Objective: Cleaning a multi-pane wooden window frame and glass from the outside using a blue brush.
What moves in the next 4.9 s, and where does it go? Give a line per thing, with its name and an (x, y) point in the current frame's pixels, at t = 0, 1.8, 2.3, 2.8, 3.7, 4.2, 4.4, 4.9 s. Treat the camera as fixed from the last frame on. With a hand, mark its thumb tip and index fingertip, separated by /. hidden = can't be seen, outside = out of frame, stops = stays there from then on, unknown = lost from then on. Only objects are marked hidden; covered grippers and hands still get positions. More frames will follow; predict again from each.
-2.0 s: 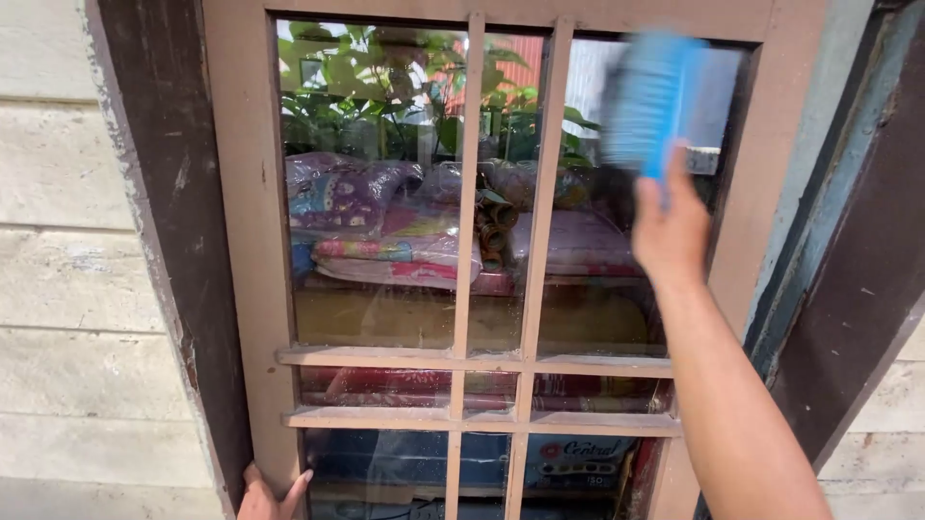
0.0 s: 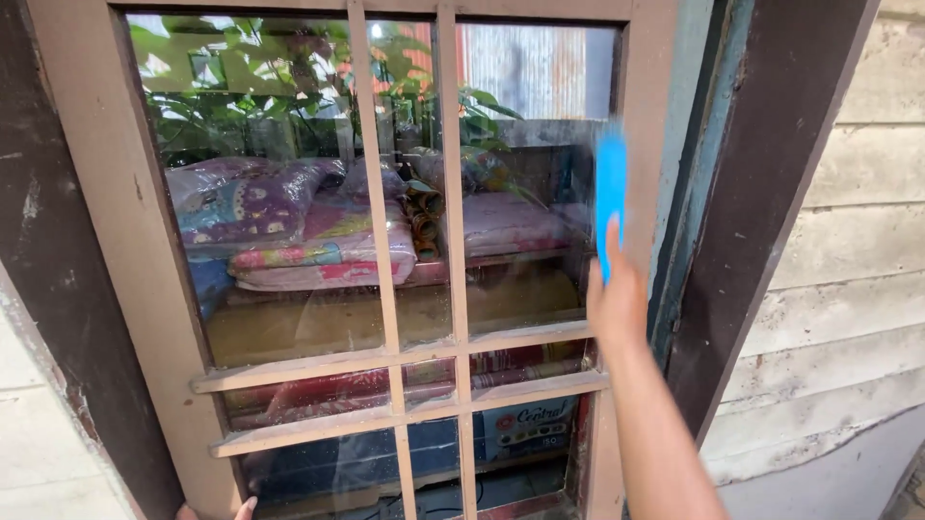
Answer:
blue hand brush: (610, 195) (633, 331) (633, 204) (616, 122) (502, 214) (512, 347) (637, 335) (621, 330)
right hand: (598, 270)/(617, 225) (626, 381)/(651, 344) (627, 283)/(648, 232) (603, 200)/(625, 146) (525, 279)/(531, 229) (552, 410)/(540, 355) (673, 393)/(650, 343) (679, 357)/(632, 328)

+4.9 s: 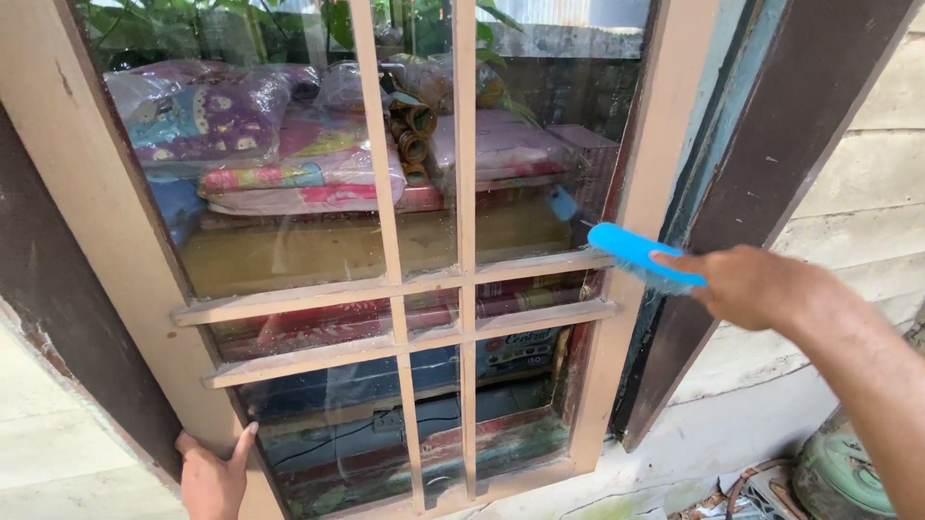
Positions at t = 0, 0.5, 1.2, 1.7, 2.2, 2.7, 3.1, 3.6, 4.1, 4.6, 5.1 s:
blue hand brush: (642, 257) (632, 268) (556, 170) (473, 270) (452, 282) (501, 295) (646, 315) (613, 305) (621, 336) (634, 343) (609, 372)
right hand: (705, 286)/(653, 255) (700, 285)/(655, 250) (595, 239)/(591, 174) (572, 315)/(498, 270) (538, 288)/(468, 274) (570, 339)/(527, 291) (699, 371)/(673, 324) (700, 344)/(639, 306) (675, 390)/(653, 340) (639, 409)/(656, 369) (583, 428)/(614, 405)

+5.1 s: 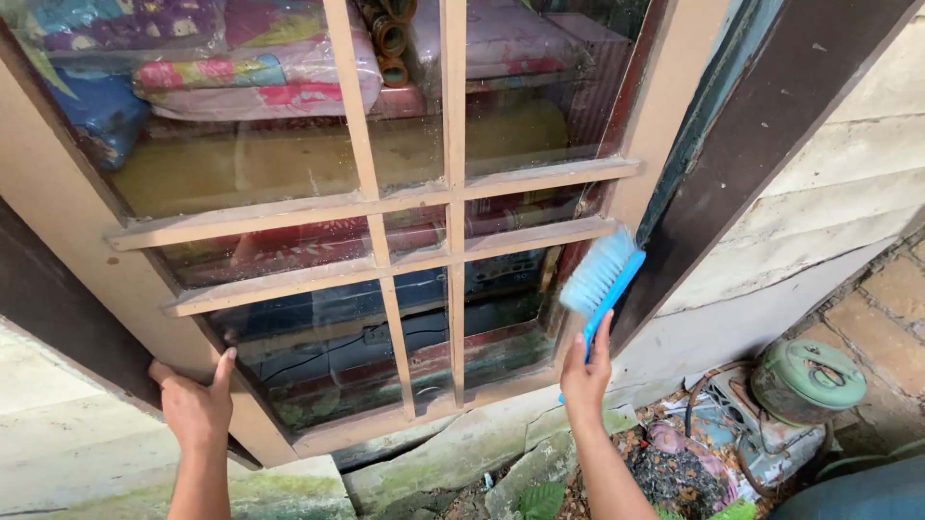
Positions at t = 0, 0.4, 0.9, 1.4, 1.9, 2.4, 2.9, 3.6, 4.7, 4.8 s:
blue hand brush: (606, 287) (589, 306) (544, 298) (514, 265) (573, 269) (617, 323) (581, 320) (575, 283) (573, 394) (571, 397)
left hand: (229, 351)/(167, 367) (228, 353)/(169, 368) (231, 353)/(170, 368) (232, 349)/(173, 364) (233, 352)/(166, 365) (232, 351)/(164, 364) (231, 351)/(161, 365) (231, 352)/(161, 363) (229, 352)/(146, 369) (227, 349)/(145, 366)
right hand: (576, 342)/(608, 319) (559, 351)/(580, 328) (532, 370)/(550, 332) (558, 327)/(542, 270) (612, 333)/(604, 281) (610, 378)/(632, 343) (555, 373)/(582, 349) (533, 333)/(570, 310) (576, 448)/(582, 416) (576, 447)/(585, 416)

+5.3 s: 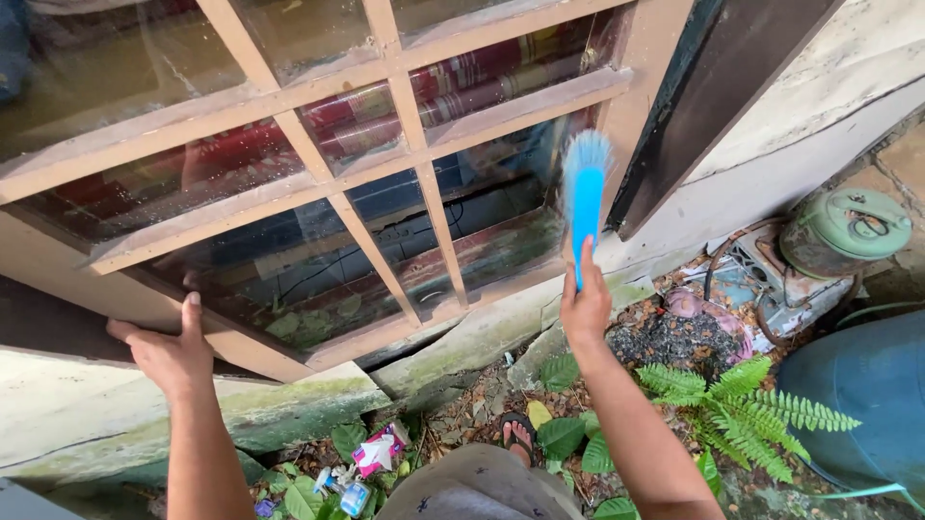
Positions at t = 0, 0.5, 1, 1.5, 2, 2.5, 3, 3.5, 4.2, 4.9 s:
blue hand brush: (585, 195) (588, 171) (564, 248) (619, 166) (608, 172) (725, 173) (638, 100) (705, 59) (730, 52) (691, 57)
left hand: (189, 293)/(108, 321) (191, 293)/(115, 320) (192, 294)/(121, 316) (191, 295)/(121, 316) (191, 296)/(119, 316) (193, 298)/(126, 318) stops
right hand: (570, 272)/(590, 245) (565, 252)/(594, 217) (541, 290)/(570, 270) (589, 230)/(609, 202) (586, 239)/(610, 213) (639, 238)/(691, 217) (711, 193)/(689, 125) (813, 111)/(763, 61) (777, 90)/(805, 105) (826, 90)/(733, 56)

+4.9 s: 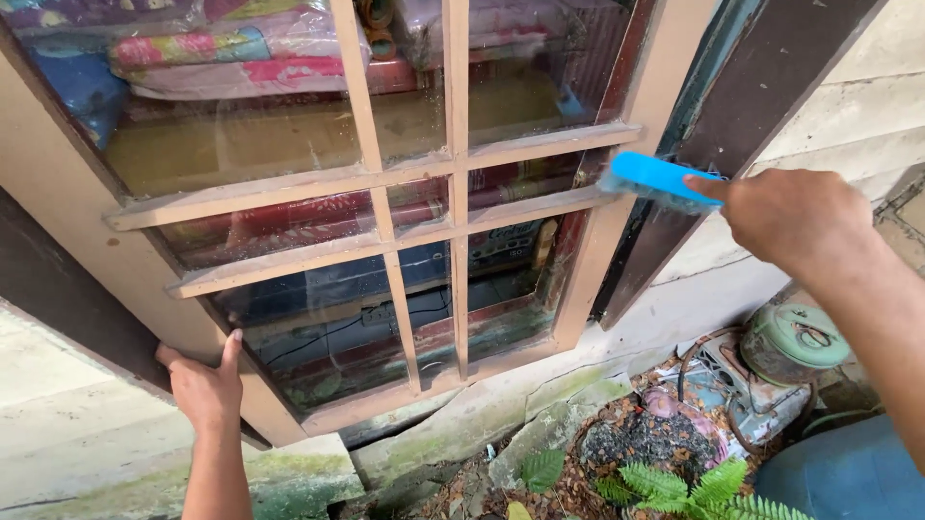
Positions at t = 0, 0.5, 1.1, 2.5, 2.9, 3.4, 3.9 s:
blue hand brush: (661, 181) (620, 125) (618, 116) (621, 206) (734, 200) (599, 221) (624, 201)
right hand: (744, 206)/(686, 183) (712, 156)/(670, 121) (766, 155)/(673, 107) (692, 242)/(659, 198) (792, 234)/(780, 221) (679, 277)/(623, 229) (688, 266)/(640, 215)

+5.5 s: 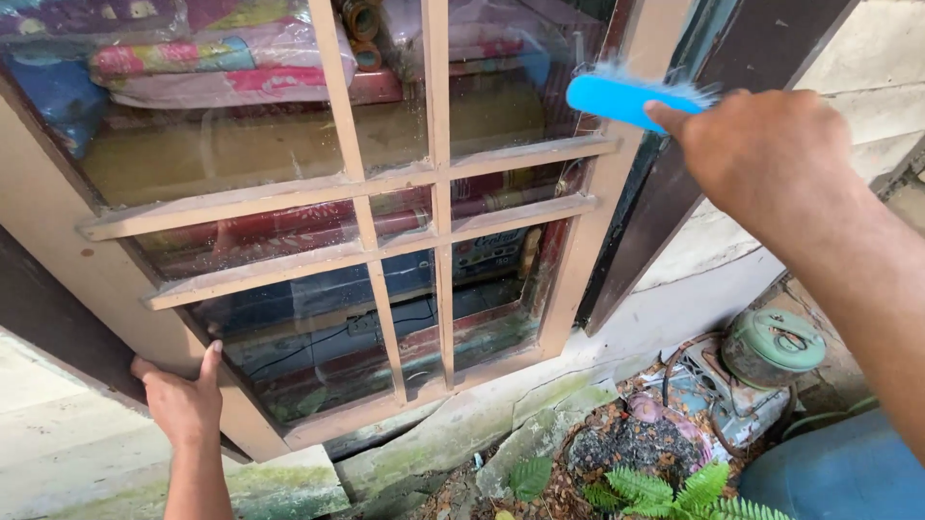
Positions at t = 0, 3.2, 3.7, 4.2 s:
blue hand brush: (632, 100) outside outside outside
right hand: (693, 138)/(716, 156) outside outside (587, 81)/(630, 7)

